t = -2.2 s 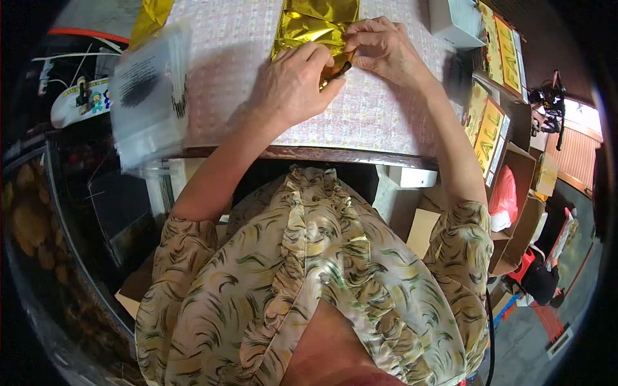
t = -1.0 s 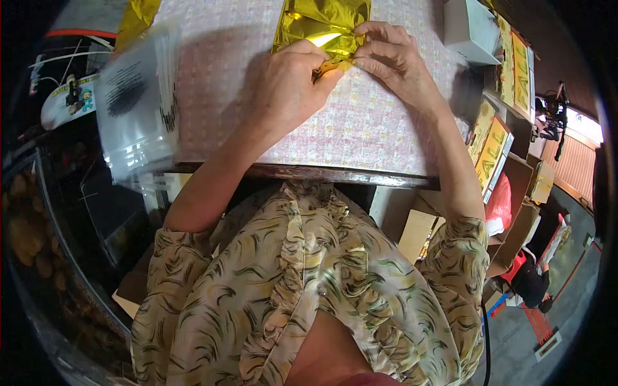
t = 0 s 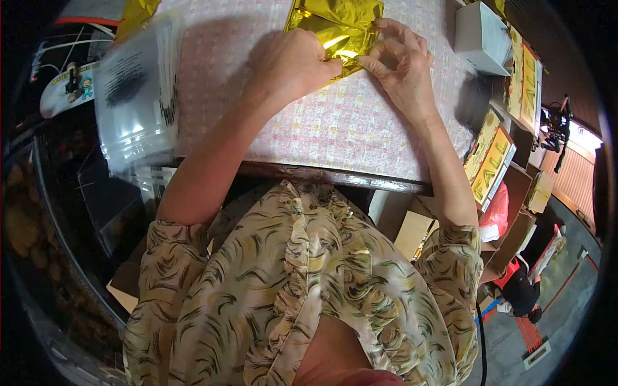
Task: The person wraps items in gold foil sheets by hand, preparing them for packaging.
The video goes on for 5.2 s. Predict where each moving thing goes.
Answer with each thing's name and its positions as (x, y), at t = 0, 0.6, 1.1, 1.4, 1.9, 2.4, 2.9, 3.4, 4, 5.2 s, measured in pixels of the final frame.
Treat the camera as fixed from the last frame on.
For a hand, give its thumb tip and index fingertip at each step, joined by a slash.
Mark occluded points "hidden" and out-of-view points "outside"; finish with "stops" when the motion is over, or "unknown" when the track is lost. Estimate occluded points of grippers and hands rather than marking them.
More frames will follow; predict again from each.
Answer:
gold foil balloon: (336, 34) (341, 35) (340, 29) (337, 30) (325, 33) (326, 35) (331, 40) (335, 40) (342, 70) (338, 80)
left hand: (335, 67)/(314, 70) (341, 61)/(324, 41) (333, 70)/(323, 65) (340, 61)/(320, 61) (295, 86)/(291, 59) (293, 78)/(284, 64) (294, 73)/(284, 66) (301, 65)/(281, 65) (296, 81)/(304, 70) (299, 73)/(296, 68)
right hand: (363, 61)/(375, 57) (363, 73)/(356, 58) (361, 76)/(360, 60) (361, 76)/(361, 66) (365, 70)/(365, 64) (365, 73)/(366, 71) (371, 77)/(371, 71) (370, 78)/(378, 69) (368, 107)/(370, 84) (373, 105)/(365, 97)

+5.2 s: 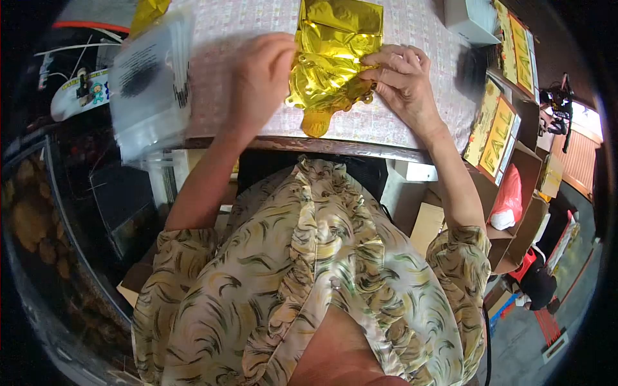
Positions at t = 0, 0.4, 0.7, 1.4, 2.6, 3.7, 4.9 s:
gold foil balloon: (336, 60) (332, 61) (333, 62) (331, 40) (332, 34) (335, 36) (335, 39)
left hand: (297, 54)/(294, 51) (292, 57)/(291, 48) (299, 60)/(307, 47) (354, 88)/(347, 78) (340, 68)/(328, 67) (336, 64)/(326, 67) (341, 69)/(319, 73)
right hand: (373, 84)/(365, 76) (372, 86)/(364, 76) (369, 86)/(362, 72) (372, 77)/(371, 64) (371, 71)/(375, 64) (364, 82)/(354, 67) (364, 75)/(362, 65)

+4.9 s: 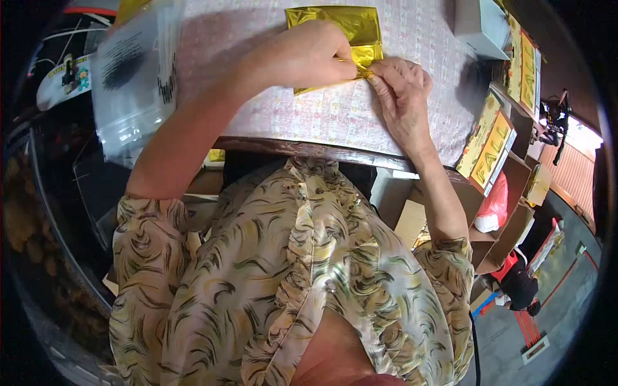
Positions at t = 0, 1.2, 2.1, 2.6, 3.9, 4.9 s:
gold foil balloon: (348, 41) (343, 43) (345, 47) (356, 50) (351, 49) (350, 52)
left hand: (350, 73)/(326, 74) (315, 79)/(300, 75) (320, 62)/(305, 46) (341, 78)/(353, 37) (323, 56)/(322, 8) (328, 9)/outside
right hand: (372, 80)/(371, 70) (375, 76)/(377, 76) (374, 76)/(376, 79) (379, 82)/(381, 80) (330, 104)/(363, 59) (326, 107)/(362, 59)

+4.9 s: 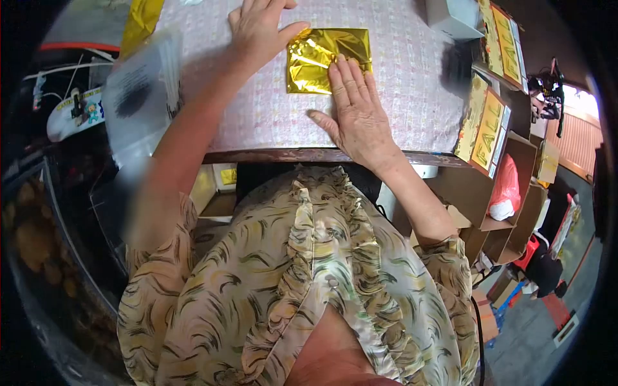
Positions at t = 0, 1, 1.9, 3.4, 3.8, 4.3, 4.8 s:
gold foil balloon: (326, 61) (332, 59) (325, 62) (332, 101) (335, 89) (344, 91) (482, 120)
left hand: (300, 25)/(291, 6) (318, 76)/(340, 37) (302, 97)/(323, 59) (307, 88)/(320, 80) (313, 76)/(324, 67) (308, 30)/(319, 38) (454, 73)/(446, 61)
right hand: (312, 114)/(337, 65) (310, 115)/(334, 67) (332, 103)/(330, 79) (384, 73)/(376, 71) (372, 102)/(371, 101) (379, 106)/(377, 107) (491, 152)/(486, 148)

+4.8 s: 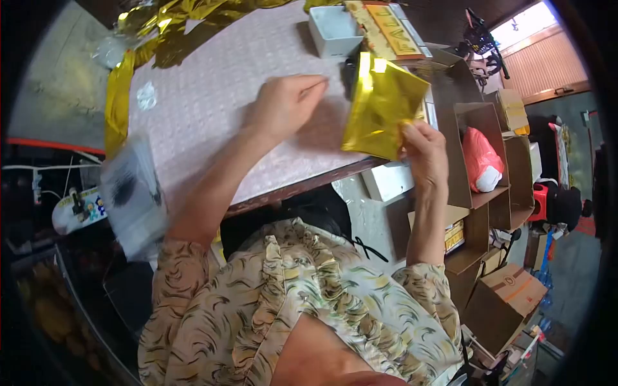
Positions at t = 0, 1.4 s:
gold foil balloon: (383, 106) (347, 61)
printed cardboard insert card: (389, 29) (350, 50)
left hand: (325, 85)/(322, 79) (236, 3)/outside
right hand: (406, 127)/(401, 127) (393, 75)/(379, 71)

